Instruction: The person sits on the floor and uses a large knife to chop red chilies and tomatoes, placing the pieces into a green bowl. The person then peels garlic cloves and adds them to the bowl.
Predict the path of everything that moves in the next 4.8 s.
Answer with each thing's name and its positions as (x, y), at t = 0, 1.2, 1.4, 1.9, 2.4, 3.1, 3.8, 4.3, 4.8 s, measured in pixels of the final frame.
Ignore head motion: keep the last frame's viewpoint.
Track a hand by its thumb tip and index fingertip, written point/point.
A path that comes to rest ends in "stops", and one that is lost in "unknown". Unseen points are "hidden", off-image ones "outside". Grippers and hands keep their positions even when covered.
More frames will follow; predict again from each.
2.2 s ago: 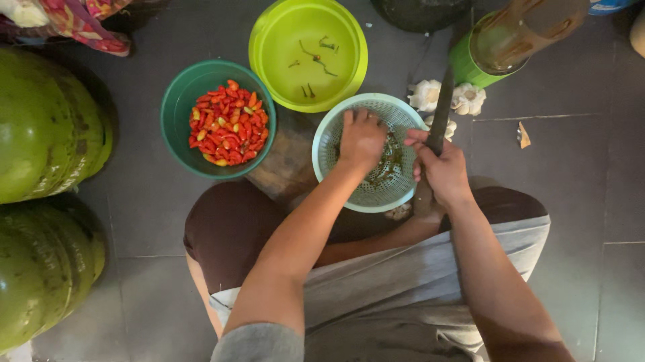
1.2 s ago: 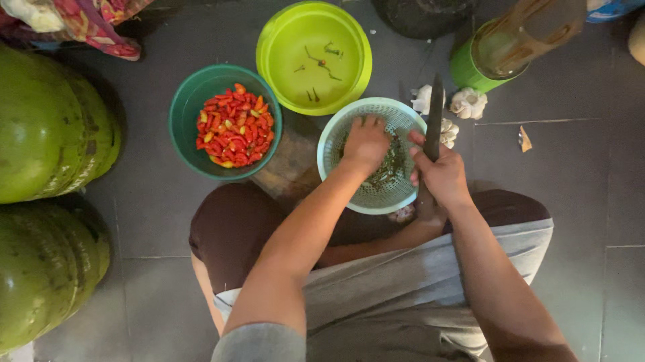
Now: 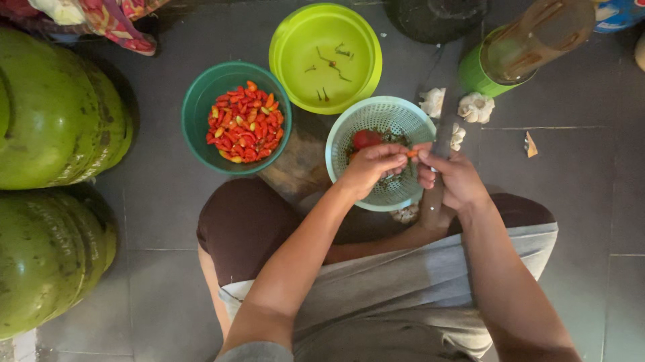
large kitchen knife: (440, 151) (437, 147) (442, 143) (449, 140) (482, 137) (479, 152) (477, 166) (477, 166) hidden
lime green plastic bowl: (326, 58) (326, 58) (326, 58) (326, 58) (326, 58) (326, 58) (405, 42) (456, 103) (348, 52)
large red tomato: (366, 140) (366, 140) (366, 140) (366, 140) (386, 141) (297, 144) (321, 165) (324, 161) (318, 155)
small orange-red tomato: hidden (366, 169) hidden hidden hidden (305, 171) (321, 179) (332, 184) (325, 176)
left hand: (402, 157)/(409, 154) (353, 155)/(356, 151) (379, 142)/(381, 129) (362, 154)/(365, 146) (383, 125)/(379, 114) (298, 132)/(316, 138) (359, 164)/(351, 172) (353, 151)/(352, 159) (344, 142)/(345, 148)
right hand: (424, 152)/(417, 148) (427, 149)/(415, 144) (435, 144)/(421, 135) (434, 141)/(428, 132) (474, 142)/(487, 116) (457, 87)/(468, 75) (465, 83)/(476, 62) (503, 141)/(535, 117) (395, 67)/(397, 68)

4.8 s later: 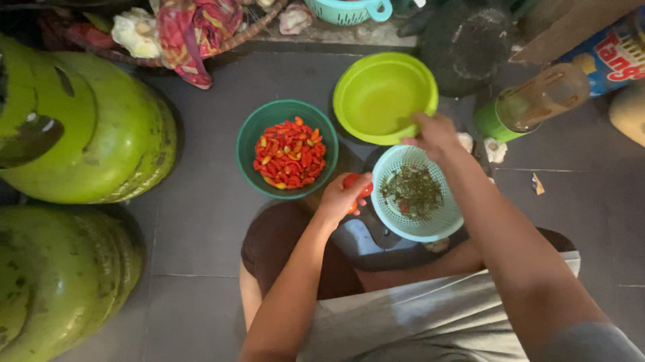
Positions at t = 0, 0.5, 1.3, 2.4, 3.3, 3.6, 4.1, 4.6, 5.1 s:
large kitchen knife: hidden hidden (481, 159) (491, 150) (409, 192) (397, 186) (402, 179) (397, 181) (364, 185)
lime green plastic bowl: (385, 99) (370, 84) stops
large red tomato: (360, 184) (352, 173) (285, 124) stops
small orange-red tomato: (353, 206) (345, 196) hidden (306, 127) stops
garlic bulb: (436, 245) (436, 245) (436, 245) (422, 233) (391, 208) (374, 204) (375, 196) (374, 197) (353, 200)
left hand: (370, 176)/(367, 182) (344, 165)/(349, 160) (288, 115)/(266, 103) (427, 250)/(431, 234) (383, 219)/(378, 195) (360, 211)/(359, 191) (360, 193)/(363, 182) (362, 189)/(363, 184) (325, 163)/(339, 160)
right hand: (412, 114)/(412, 116) (493, 175)/(500, 162) (467, 197)/(485, 171) (484, 168)/(487, 172) (390, 223)/(391, 206) (374, 213)/(374, 198) (377, 204)/(379, 199) (377, 202)/(375, 184) (350, 205)/(357, 185)

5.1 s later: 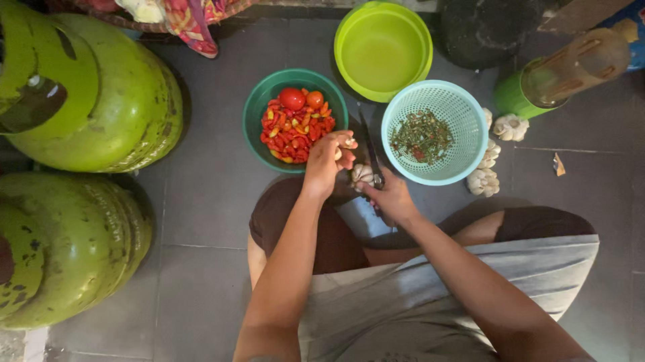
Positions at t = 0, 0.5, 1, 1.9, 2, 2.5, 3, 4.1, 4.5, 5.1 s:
large kitchen knife: (374, 163) (396, 151) (406, 149) (414, 149) (441, 152) (409, 162) (431, 160) (426, 160) (419, 155) (430, 156)
garlic clove: (344, 147) (378, 156) (392, 153) (404, 155) (412, 155) (402, 151) (409, 150) (412, 149) (413, 152) (418, 152)
left hand: (334, 138)/(349, 136) (377, 142)/(386, 133) (392, 153)/(400, 142) (410, 159)/(412, 151) (411, 162)/(413, 147) (397, 153)/(401, 152) (398, 153)/(405, 143) (407, 155)/(411, 146) (409, 155)/(412, 150) (409, 153)/(415, 150)
right hand: (358, 183)/(366, 163) (404, 170)/(412, 132) (412, 171)/(420, 136) (426, 164)/(428, 142) (436, 157)/(440, 136) (412, 179)/(417, 147) (434, 168)/(434, 140) (430, 169)/(425, 148) (425, 165)/(420, 147) (439, 155)/(420, 152)

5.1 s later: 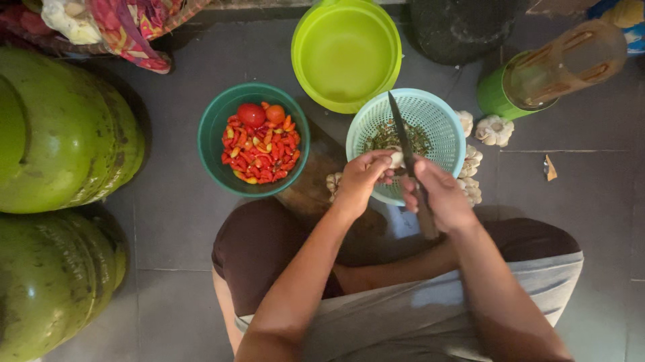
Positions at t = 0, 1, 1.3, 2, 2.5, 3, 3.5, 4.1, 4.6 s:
large kitchen knife: (410, 163) (412, 157) (401, 161) (411, 136) (395, 164) (397, 161) (393, 168) (395, 163) (393, 163)
garlic clove: (397, 159) (399, 159) (394, 167) (288, 156) stops
garlic clove: hidden (373, 167) (373, 176) (350, 165) (391, 149) (389, 161) (389, 150) (389, 154) (390, 148)
left hand: (389, 159)/(397, 154) (396, 169)/(391, 157) (395, 174)/(388, 167) (358, 172)/(349, 159) (385, 158)/(391, 140) (384, 157)/(393, 150) (381, 156)/(391, 144) (385, 158)/(395, 149) (385, 155)/(391, 144)
right hand: (418, 163)/(400, 158) (415, 172)/(415, 140) (405, 174)/(401, 157) (422, 127)/(398, 164) (404, 182)/(409, 145) (405, 177)/(404, 154) (399, 183)/(403, 151) stops

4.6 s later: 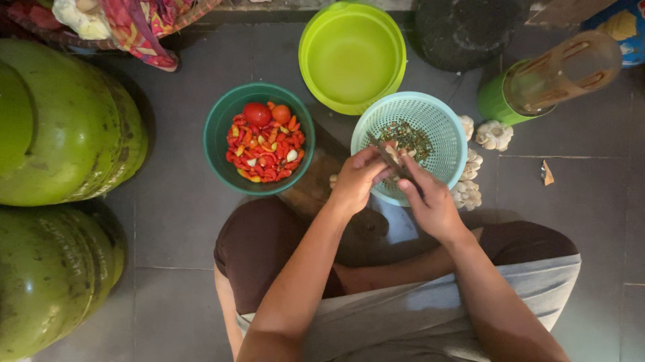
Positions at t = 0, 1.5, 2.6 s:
large kitchen knife: (395, 165) (431, 158) (387, 170)
garlic clove: (391, 151) (388, 152) (375, 151)
left hand: (387, 157)/(393, 146) (379, 151)/(390, 147) (375, 149)/(378, 151)
right hand: (400, 182)/(406, 154) (431, 161)/(421, 170) (391, 187)/(392, 153)

